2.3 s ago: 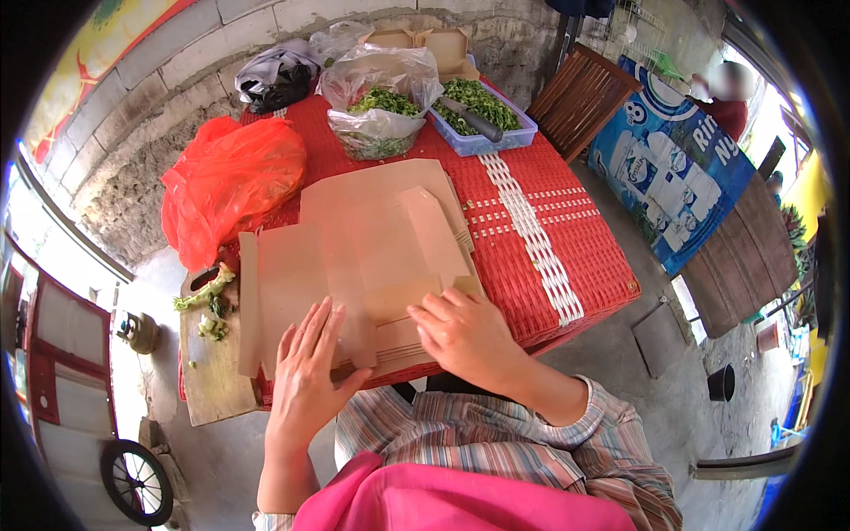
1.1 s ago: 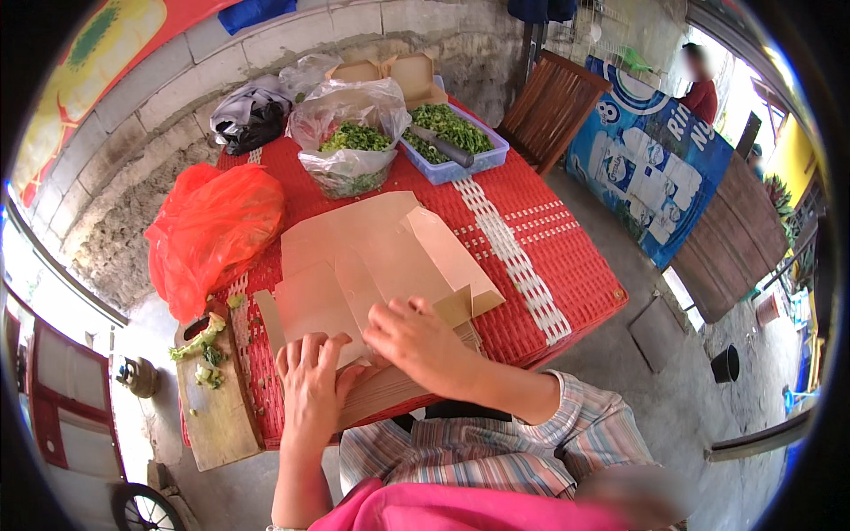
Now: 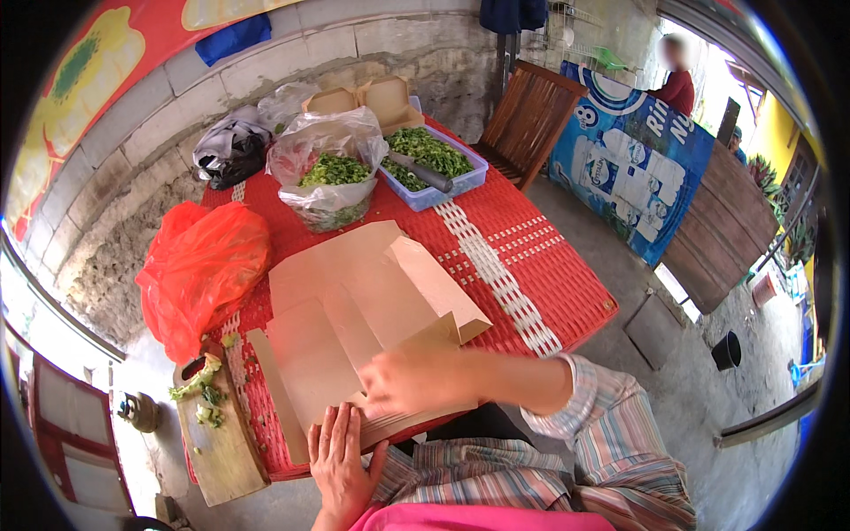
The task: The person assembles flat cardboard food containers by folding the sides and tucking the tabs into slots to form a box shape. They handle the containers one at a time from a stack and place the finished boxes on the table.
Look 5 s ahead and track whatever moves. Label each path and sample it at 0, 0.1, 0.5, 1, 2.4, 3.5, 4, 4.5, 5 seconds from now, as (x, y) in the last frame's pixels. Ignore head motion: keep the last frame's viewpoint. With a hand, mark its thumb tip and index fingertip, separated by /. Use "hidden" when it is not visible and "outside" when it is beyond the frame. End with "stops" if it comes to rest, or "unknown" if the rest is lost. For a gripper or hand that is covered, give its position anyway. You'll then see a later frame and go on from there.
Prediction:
brown cardboard food box: (359, 332) (357, 334) (355, 332) (362, 330) (361, 330) (350, 381) (337, 351) (343, 336) (338, 333)
left hand: (382, 443)/(353, 410) (382, 443)/(352, 411) (382, 442)/(353, 409) (339, 457)/(325, 433) (299, 444)/(294, 434) (283, 449)/(261, 436) (402, 398)/(404, 369) (393, 381)/(394, 374) (387, 350)/(386, 329)
right hand: (371, 410)/(366, 395) (342, 352)/(342, 355) (324, 254)/(314, 225) (373, 423)/(377, 419) (357, 418)/(355, 413) (443, 378)/(426, 377) (445, 383)/(433, 368) (455, 355)/(448, 347) (441, 326)/(434, 307)

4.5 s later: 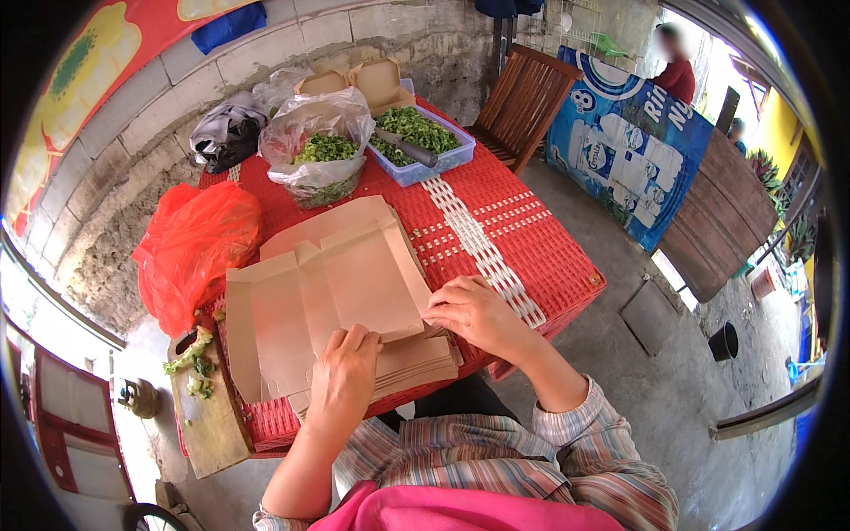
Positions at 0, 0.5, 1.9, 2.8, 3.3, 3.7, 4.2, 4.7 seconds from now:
brown cardboard food box: (327, 305) (323, 304) (326, 308) (359, 313) (357, 297) (360, 305) stops
left hand: (374, 351)/(376, 344) (370, 321)/(369, 300) (396, 376)/(381, 335) (354, 395)/(349, 382) (333, 350)/(334, 330) (359, 404)/(349, 363) (373, 412)/(351, 365) (316, 432)/(306, 399)
right hand: (436, 325)/(429, 318) (423, 298)/(415, 278) (401, 358)/(399, 327) (401, 377)/(386, 361) (381, 337)/(372, 323) (393, 380)/(377, 354) (386, 402)/(366, 368) (373, 396)/(349, 367)

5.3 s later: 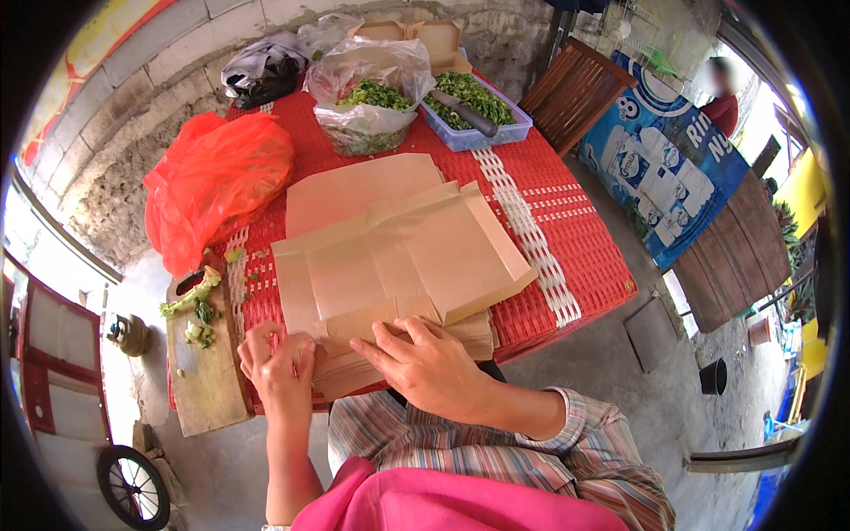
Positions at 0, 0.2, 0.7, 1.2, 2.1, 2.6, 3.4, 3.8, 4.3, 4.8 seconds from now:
brown cardboard food box: (396, 268) (398, 268) (399, 268) (397, 271) (392, 246) (307, 303) (303, 313) (304, 327) (311, 338) (290, 325)
left hand: (305, 347)/(296, 335) (323, 368)/(310, 347) (311, 365)/(284, 333) (314, 359)/(309, 357) (375, 369)/(376, 353) (397, 329)/(387, 325) (391, 322)/(385, 312) (399, 331)/(396, 321) (392, 340)/(385, 317) (394, 338)/(393, 318)
right hand: (386, 368)/(361, 341) (386, 370)/(360, 342) (529, 278)/(522, 255) (520, 281)/(522, 258) (404, 353)/(417, 336) (430, 312)/(448, 272) (427, 321)/(428, 308) (427, 327)/(426, 313) (428, 354)/(426, 342) (422, 347)/(420, 328)

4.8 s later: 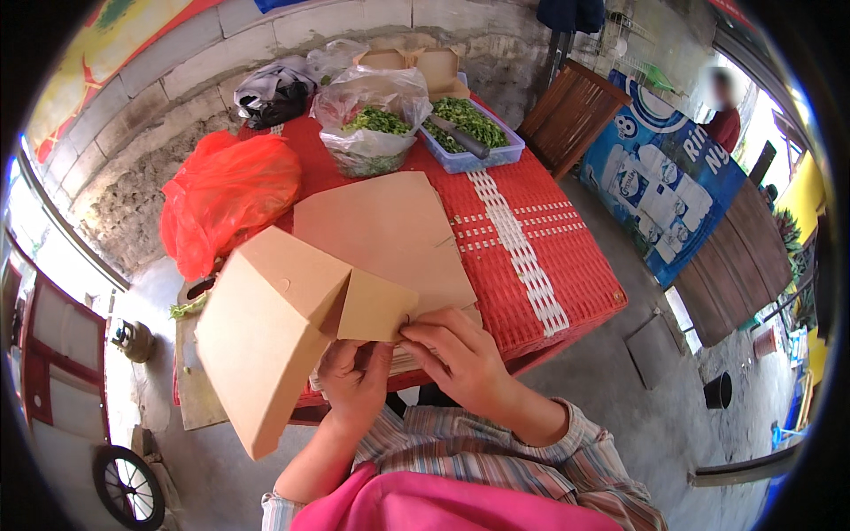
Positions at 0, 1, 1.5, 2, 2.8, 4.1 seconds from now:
brown cardboard food box: (292, 325) (312, 320) (312, 349) (317, 308) (319, 320) (310, 349)
left hand: (387, 343)/(386, 323) (402, 345)/(402, 332) (407, 346)/(392, 314) (379, 318)/(361, 301) (401, 311)/(390, 290) (407, 363)/(393, 331)
right hand: (412, 350)/(409, 331) (416, 341)/(422, 322) (421, 331)/(410, 298) (422, 326)/(415, 284) (419, 303)/(424, 293) (424, 322)/(424, 311)

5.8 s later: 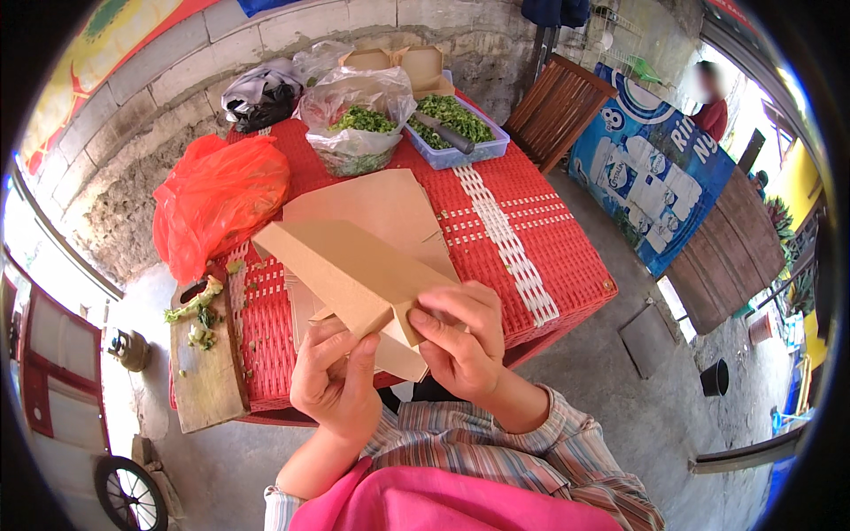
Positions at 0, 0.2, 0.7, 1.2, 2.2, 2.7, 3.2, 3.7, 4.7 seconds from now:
brown cardboard food box: (356, 292) (358, 288) (339, 306) (340, 299) (321, 332) (334, 316) (351, 320) (395, 343) (360, 253)
left hand: (366, 336)/(359, 335) (391, 330)/(376, 333) (395, 325)/(375, 330) (397, 317)/(376, 318) (400, 343)/(384, 331) (397, 331)/(382, 327) (397, 352)/(411, 322) (308, 333)/(303, 298) (313, 309)/(289, 264)
right hand: (415, 330)/(414, 312) (418, 327)/(423, 305) (419, 315)/(418, 298) (413, 320)/(416, 301) (419, 340)/(422, 324) (413, 341)/(415, 325) (428, 311)/(432, 261) (456, 284)/(450, 232) (403, 290)/(429, 230)

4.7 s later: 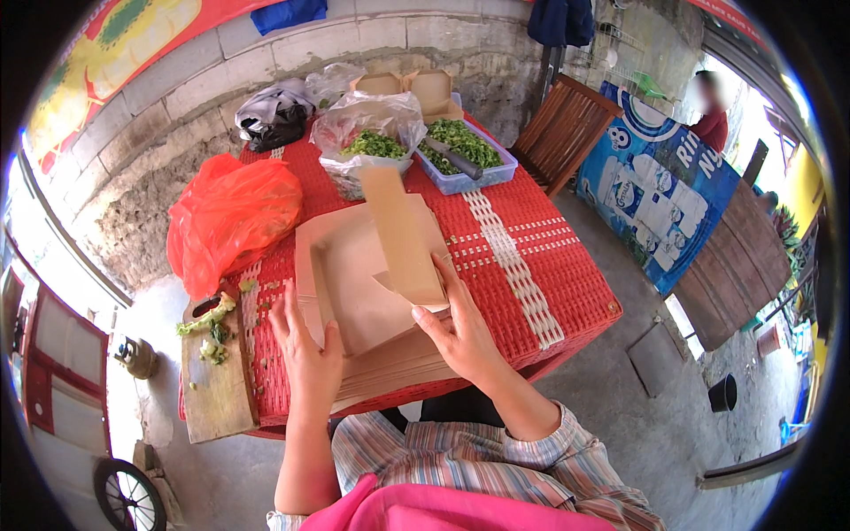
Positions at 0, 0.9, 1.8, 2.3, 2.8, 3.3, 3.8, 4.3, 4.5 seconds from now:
brown cardboard food box: (372, 276) (353, 283) (357, 287) (347, 293) (341, 295) (341, 293) (341, 289) stops
left hand: (325, 329)/(302, 285) (408, 312)/(394, 294) (400, 331)/(393, 325) (382, 330)/(376, 326) (383, 328)/(379, 324) (384, 327)/(378, 323) (382, 326)/(378, 321) (385, 325)/(382, 318) (389, 323)/(387, 314)
right hand: (413, 313)/(439, 256) (408, 319)/(426, 264) (434, 293)/(427, 285) (416, 317)/(421, 319) (405, 331)/(410, 325) (407, 327)/(412, 324) (409, 326)/(414, 319) (406, 322)/(409, 314) (415, 317)/(414, 306)

